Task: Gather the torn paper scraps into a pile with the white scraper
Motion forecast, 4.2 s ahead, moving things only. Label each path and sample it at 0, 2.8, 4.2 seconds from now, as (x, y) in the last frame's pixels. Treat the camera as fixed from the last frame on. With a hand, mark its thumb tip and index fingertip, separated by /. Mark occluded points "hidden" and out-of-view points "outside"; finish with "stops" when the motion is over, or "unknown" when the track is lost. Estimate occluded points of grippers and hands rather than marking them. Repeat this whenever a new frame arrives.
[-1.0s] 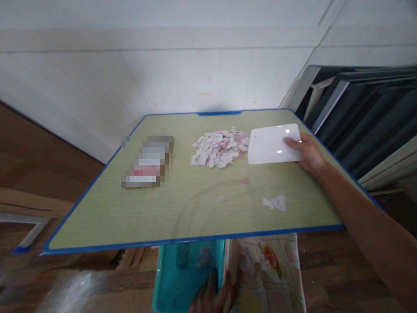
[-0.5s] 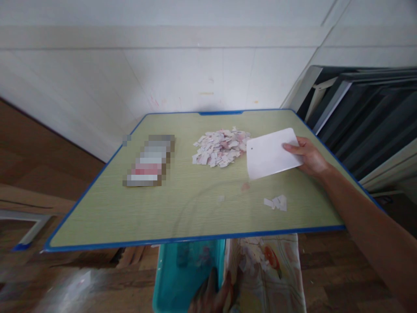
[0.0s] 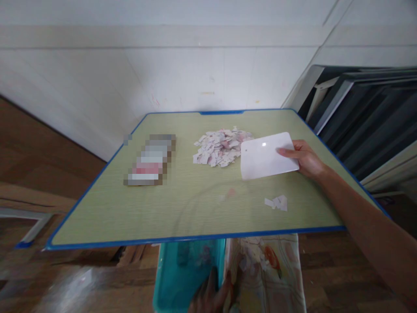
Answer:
white plastic scraper: (268, 156) (272, 147) (271, 145)
right hand: (276, 153)/(273, 153) (282, 145)/(280, 145) (284, 146)/(279, 144)

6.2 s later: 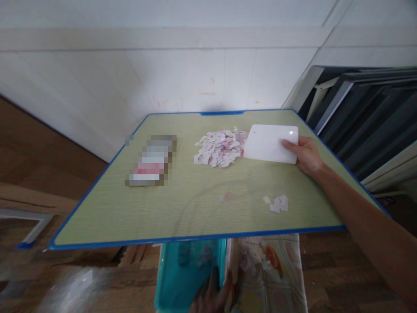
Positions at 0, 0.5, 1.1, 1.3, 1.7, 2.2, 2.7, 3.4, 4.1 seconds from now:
white plastic scraper: (272, 143) (274, 142) (264, 149) (268, 145) (268, 150) (266, 153) (258, 158) (261, 162) (260, 166)
right hand: (284, 142)/(280, 142) (285, 142)/(281, 140) (278, 149)/(274, 147) (280, 147)/(276, 145) (279, 148)/(276, 147) (278, 151)/(274, 150) (271, 159)/(267, 160) (271, 160)/(268, 161) (270, 163)/(266, 163)

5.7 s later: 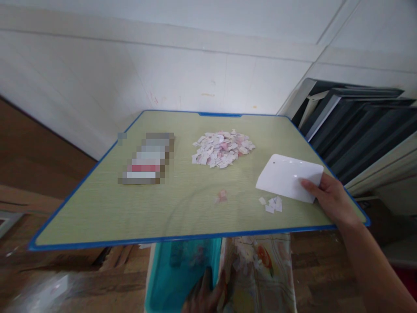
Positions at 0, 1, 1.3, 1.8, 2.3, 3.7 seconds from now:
white plastic scraper: (290, 178) (287, 211) (290, 209) (290, 182) (218, 195) (195, 216)
small cluster of white paper scraps: (272, 204) (265, 232) hidden hidden hidden hidden
small cluster of pink paper scraps: (222, 197) (222, 197) (222, 197) (222, 197) (200, 214) hidden
left hand: (202, 298)/(223, 272) (204, 312)/(220, 272) outside/(220, 273) outside/(221, 272) (209, 311)/(222, 271) (214, 303)/(223, 274)
right hand: (301, 181)/(298, 177) (299, 212)/(300, 212) (302, 210)/(302, 209) (299, 192)/(298, 184) (231, 205)/(229, 205) (217, 218)/(212, 211)

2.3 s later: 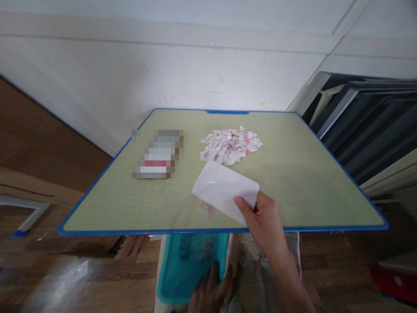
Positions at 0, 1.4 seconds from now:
white plastic scraper: (225, 191) (204, 211)
right hand: (238, 201)/(237, 201) (225, 213)/(220, 207)

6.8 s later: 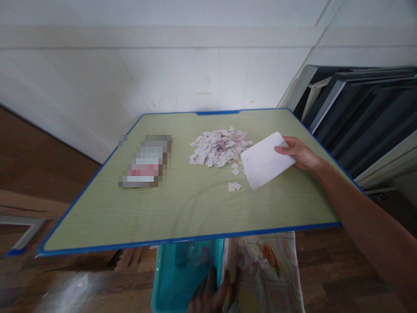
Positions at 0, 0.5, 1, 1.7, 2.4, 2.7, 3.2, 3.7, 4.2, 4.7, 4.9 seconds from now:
white plastic scraper: (267, 160) (265, 160) (264, 161) (264, 164) (257, 158) (259, 156) (260, 155) (257, 159) (268, 148) (275, 145) (274, 151)
small cluster of white paper scraps: (235, 186) (235, 186) (235, 186) (235, 186) (235, 186) (235, 187) (239, 191) (242, 192) (258, 200) stops

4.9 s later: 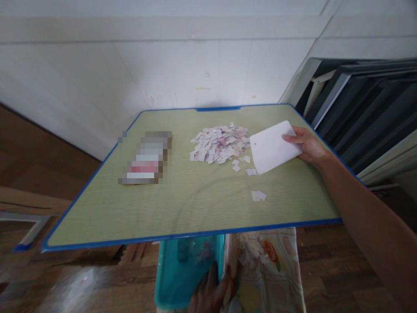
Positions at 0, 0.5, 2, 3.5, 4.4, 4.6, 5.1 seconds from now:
white plastic scraper: (275, 147) (274, 151) (264, 148) (273, 151) (265, 147) (272, 139) (274, 139)
left hand: (216, 299)/(227, 266) (217, 302)/(228, 267) (217, 308)/(227, 267) (214, 306)/(226, 268) (213, 304)/(226, 267) (213, 307)/(226, 267) (216, 307)/(225, 268)
right hand: (282, 137)/(278, 134) (281, 140)/(276, 137) (275, 141)/(269, 137) (281, 142)/(275, 137) (277, 139)/(273, 136) (282, 135)/(278, 131) (284, 133)/(281, 129)

